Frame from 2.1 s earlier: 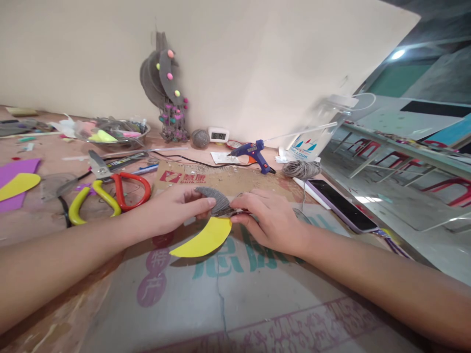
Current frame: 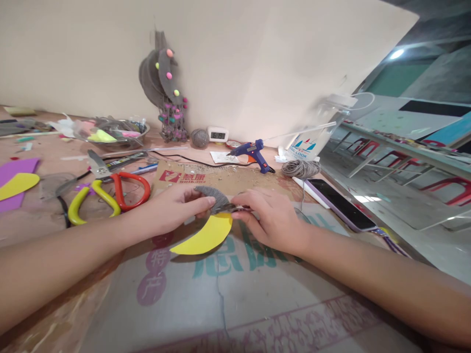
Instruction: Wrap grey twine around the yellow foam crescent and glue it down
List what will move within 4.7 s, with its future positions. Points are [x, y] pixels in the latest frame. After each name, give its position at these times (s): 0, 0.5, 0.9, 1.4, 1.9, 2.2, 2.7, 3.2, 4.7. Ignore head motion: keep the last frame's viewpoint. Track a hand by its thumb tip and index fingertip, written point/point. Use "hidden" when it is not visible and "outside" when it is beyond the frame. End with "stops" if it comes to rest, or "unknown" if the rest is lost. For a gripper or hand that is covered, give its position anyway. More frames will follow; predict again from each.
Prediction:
small metal thread snips: [238, 209] [236, 210] [234, 212] [235, 213] [232, 214] [231, 214] [232, 214] [228, 215] [227, 215]
right hand: [235, 213]/[235, 205] [234, 214]/[235, 207] [233, 217]/[234, 210] [234, 218]/[233, 211] [231, 220]/[232, 211] [232, 219]/[232, 213] [231, 219]/[232, 210] [232, 220]/[231, 213] [233, 218]/[231, 216]

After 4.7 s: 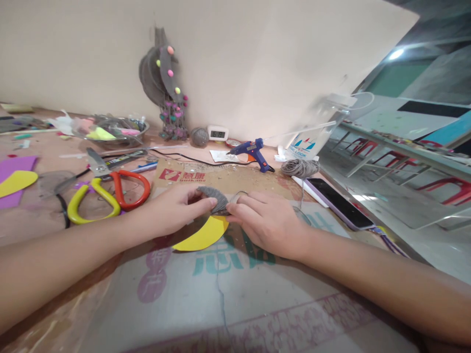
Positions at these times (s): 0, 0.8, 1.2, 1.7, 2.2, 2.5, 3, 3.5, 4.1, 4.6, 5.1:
yellow foam crescent partly wrapped in grey twine: [216, 220] [219, 217] [223, 206] [223, 206] [222, 208] [223, 206] [223, 206] [223, 209] [221, 214] stops
small metal thread snips: [227, 214] [245, 208] [248, 201] [249, 203] [248, 204] [248, 203] [249, 201] [247, 202] [246, 206] [234, 208] [231, 210]
left hand: [218, 201]/[213, 212] [221, 204]/[199, 217] [213, 201]/[208, 211] [216, 203]/[203, 215] [216, 203]/[204, 216] [212, 202]/[200, 215] [218, 198]/[204, 213] [215, 204]/[208, 217] [214, 198]/[210, 209] stops
right hand: [233, 217]/[231, 214] [227, 211]/[233, 220] [233, 202]/[239, 213] [232, 203]/[239, 215] [231, 205]/[236, 216] [232, 204]/[237, 215] [233, 202]/[239, 214] [231, 202]/[236, 215] [228, 208]/[234, 220] [237, 214]/[230, 201] [235, 212]/[231, 204]

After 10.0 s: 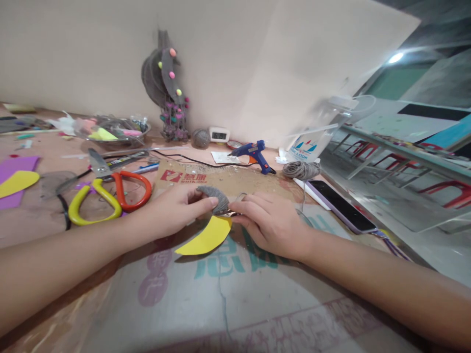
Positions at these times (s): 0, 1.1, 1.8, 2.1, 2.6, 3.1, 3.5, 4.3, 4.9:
yellow foam crescent partly wrapped in grey twine: [219, 220] [219, 219] [217, 220] [218, 219] [223, 211] [225, 212] [226, 212] [221, 214] [222, 215]
small metal thread snips: [233, 213] [234, 212] [227, 214] [227, 214] [249, 205] [249, 204] [249, 203] [246, 209] [251, 203]
left hand: [218, 201]/[210, 214] [219, 199]/[209, 213] [219, 201]/[210, 214] [219, 201]/[209, 215] [219, 195]/[208, 212] [220, 209]/[208, 220] [221, 204]/[209, 220] [218, 204]/[201, 220] [217, 197]/[209, 213]
right hand: [236, 218]/[232, 209] [236, 217]/[232, 207] [237, 218]/[228, 210] [238, 219]/[230, 212] [233, 209]/[237, 216] [231, 207]/[240, 221] [232, 207]/[236, 219] [229, 212]/[235, 223] [245, 213]/[239, 202]

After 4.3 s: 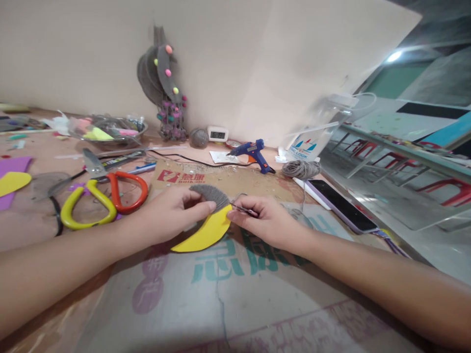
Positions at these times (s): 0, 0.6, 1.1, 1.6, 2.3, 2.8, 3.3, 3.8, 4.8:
yellow foam crescent partly wrapped in grey twine: [219, 215] [220, 217] [219, 222] [219, 223] [220, 223] [218, 225] [218, 226] [219, 226] [221, 212]
small metal thread snips: [244, 210] [250, 204] [233, 213] [232, 214] [236, 212] [234, 215] [234, 216] [236, 214] [249, 207]
left hand: [216, 205]/[199, 222] [215, 197]/[206, 214] [217, 200]/[209, 215] [218, 203]/[217, 213] [217, 202]/[215, 214] [217, 205]/[218, 213] [217, 206]/[217, 216] [217, 205]/[218, 214] [216, 194]/[206, 213]
right hand: [227, 213]/[233, 225] [244, 214]/[238, 202] [235, 216]/[233, 206] [235, 217]/[233, 209] [235, 217]/[237, 209] [233, 219]/[238, 212] [233, 221]/[237, 213] [232, 220]/[236, 212] [231, 214]/[238, 212]

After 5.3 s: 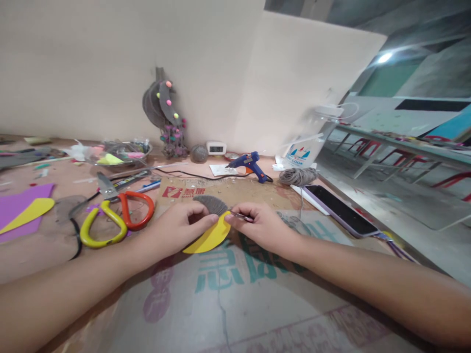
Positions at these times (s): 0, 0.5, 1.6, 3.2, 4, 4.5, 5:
left hand: [218, 215]/[203, 230] [212, 206]/[207, 213] [212, 214]/[212, 221] [210, 214]/[210, 219] [212, 222]/[208, 231] [215, 215]/[203, 232] [215, 213]/[203, 228]
right hand: [225, 218]/[230, 228] [231, 209]/[237, 221] [231, 213]/[238, 225] [230, 214]/[241, 227] [227, 221]/[233, 231] [226, 223]/[233, 232] [232, 222]/[235, 225]

